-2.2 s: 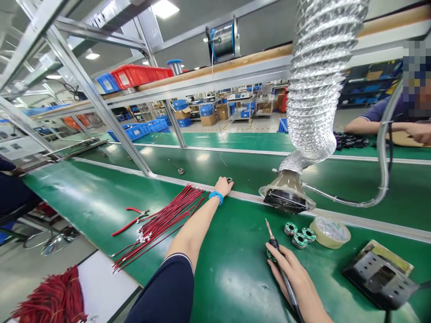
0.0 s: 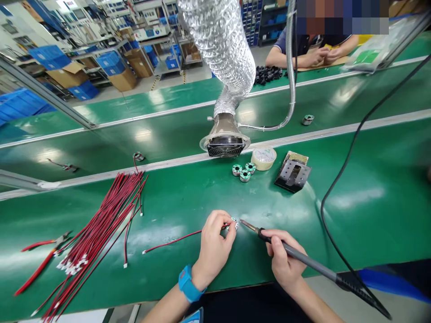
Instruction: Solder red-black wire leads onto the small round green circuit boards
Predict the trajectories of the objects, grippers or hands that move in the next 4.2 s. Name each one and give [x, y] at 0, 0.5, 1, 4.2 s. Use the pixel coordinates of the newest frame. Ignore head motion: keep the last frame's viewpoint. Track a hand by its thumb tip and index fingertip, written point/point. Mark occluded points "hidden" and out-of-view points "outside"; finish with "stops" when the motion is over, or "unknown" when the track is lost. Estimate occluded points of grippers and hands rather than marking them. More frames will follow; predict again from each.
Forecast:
soldering iron: [296, 255] [294, 253] [290, 249] [259, 227]
round green circuit board: [233, 224] [239, 224] [242, 221] [148, 156]
round green circuit board: [308, 119] [308, 119] [308, 119] [232, 308]
red-black wire lead: [172, 241] [179, 239] [182, 236] [147, 180]
left hand: [231, 223]/[233, 228] [232, 223]/[233, 228] [232, 224]/[234, 229] [137, 190]/[135, 192]
right hand: [273, 235]/[262, 234] [270, 235]/[259, 234] [267, 233]/[256, 232] [256, 235]/[247, 219]

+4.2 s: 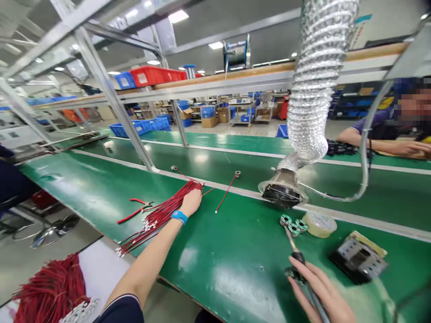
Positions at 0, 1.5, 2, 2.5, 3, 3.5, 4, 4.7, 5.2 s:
soldering iron: [306, 280] [293, 299] [300, 306] outside outside outside outside outside [323, 292]
round green circuit board: [295, 274] [277, 281] [272, 284] [272, 287] [269, 288] [268, 289] [266, 289] [262, 288] [245, 248]
red-black wire lead: hidden [219, 242] [219, 249] [224, 256] [225, 256] [227, 255] [229, 255] [232, 254] [207, 237]
left hand: [202, 195]/[200, 196] [265, 265]/[268, 272] [269, 270]/[268, 277] [274, 279]/[275, 285] [274, 279]/[275, 285] [275, 278]/[275, 285] [275, 279]/[275, 286] [275, 278]/[275, 284] [259, 248]/[256, 243]
right hand: [300, 289]/[295, 263] [276, 287]/[277, 260] [276, 284]/[287, 263] outside/[317, 317] outside/[309, 317] [330, 322]/[307, 310] outside/[309, 312] [336, 322]/[314, 305] [312, 267]/[309, 252]

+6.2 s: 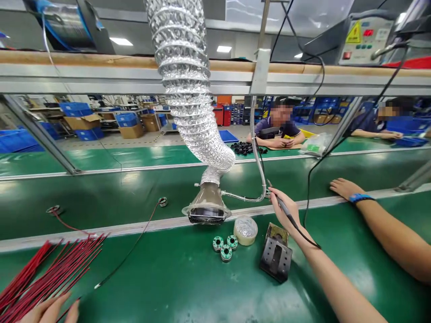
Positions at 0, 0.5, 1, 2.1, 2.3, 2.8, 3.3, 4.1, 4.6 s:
soldering iron: [286, 212] [285, 212] [285, 213] outside outside outside outside outside outside
round green circuit board: [268, 193] [269, 202] [270, 212] outside outside outside outside outside outside

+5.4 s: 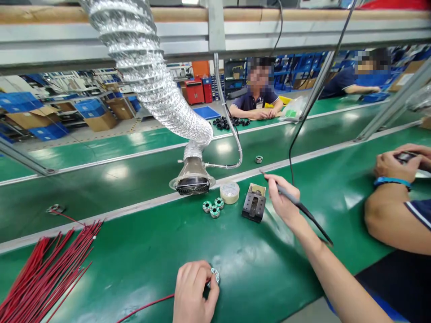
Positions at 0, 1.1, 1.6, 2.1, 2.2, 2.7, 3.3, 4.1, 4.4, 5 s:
soldering iron: [290, 196] hidden hidden [259, 250] [241, 273] [220, 290] [221, 288] [223, 293] [259, 297] [267, 308]
round green circuit board: [213, 276] [128, 186] [94, 208] stops
round green circuit board: [259, 159] hidden hidden [234, 238] [214, 261] [196, 282] [202, 276] [205, 279] [207, 277] [208, 275]
red-black wire lead: [148, 305] hidden [91, 234] stops
red-black wire lead: hidden hidden hidden hidden hidden hidden [126, 242] [155, 303] [161, 297] [163, 292]
bundle of red-black wire leads: [44, 274] [44, 274] outside outside outside [87, 308] stops
left hand: [209, 274]/[212, 283] [149, 184]/[142, 189] [44, 273]/[40, 278] [100, 310]/[110, 281] [105, 318]/[116, 283] [151, 273]/[147, 280] [130, 244]/[131, 245] [203, 269]/[203, 278] [206, 272]/[207, 278] [207, 272]/[207, 280]

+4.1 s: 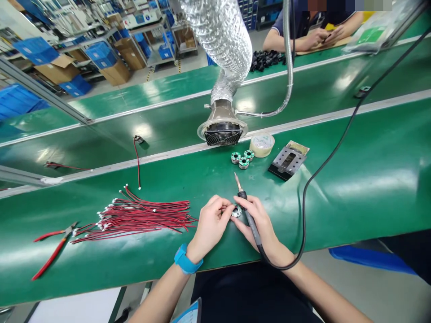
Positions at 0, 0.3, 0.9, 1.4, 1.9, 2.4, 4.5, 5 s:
soldering iron: [252, 224] [289, 231] [298, 240] [299, 233] [299, 232] [295, 230] hidden hidden
round green circuit board: [236, 212] [239, 211] [241, 209] [242, 208] [243, 207] [243, 207] [137, 147] [137, 147]
red-black wire lead: [194, 222] [199, 218] [201, 215] [202, 214] [202, 214] [202, 213] [111, 151] [111, 151]
red-black wire lead: hidden hidden hidden hidden hidden hidden [128, 195] [107, 181]
left hand: [232, 206]/[233, 212] [235, 208]/[236, 213] [235, 209]/[235, 213] [235, 208]/[235, 213] [235, 208]/[235, 213] [234, 208]/[235, 214] [119, 170]/[112, 173] [74, 164]/[84, 171]
right hand: [236, 216]/[234, 199] [266, 214]/[258, 205] [272, 225]/[260, 224] [276, 220]/[263, 219] [274, 216]/[262, 217] [274, 215]/[262, 211] unknown

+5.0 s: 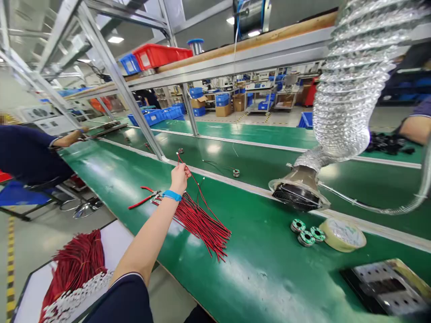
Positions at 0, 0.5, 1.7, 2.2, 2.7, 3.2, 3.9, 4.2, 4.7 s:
soldering iron: hidden outside [306, 318] [299, 308] outside outside outside outside outside
round green circuit board: hidden [361, 294] [299, 274] [300, 280] [303, 284] [305, 286] [305, 287] stops
red-black wire lead: [193, 178] [192, 166] [240, 220] [240, 234] [244, 236] [246, 234] [247, 235] stops
left hand: [188, 160]/[189, 166] [177, 154]/[176, 156] [282, 265]/[281, 268] [286, 269]/[283, 276] [288, 282]/[287, 287] stops

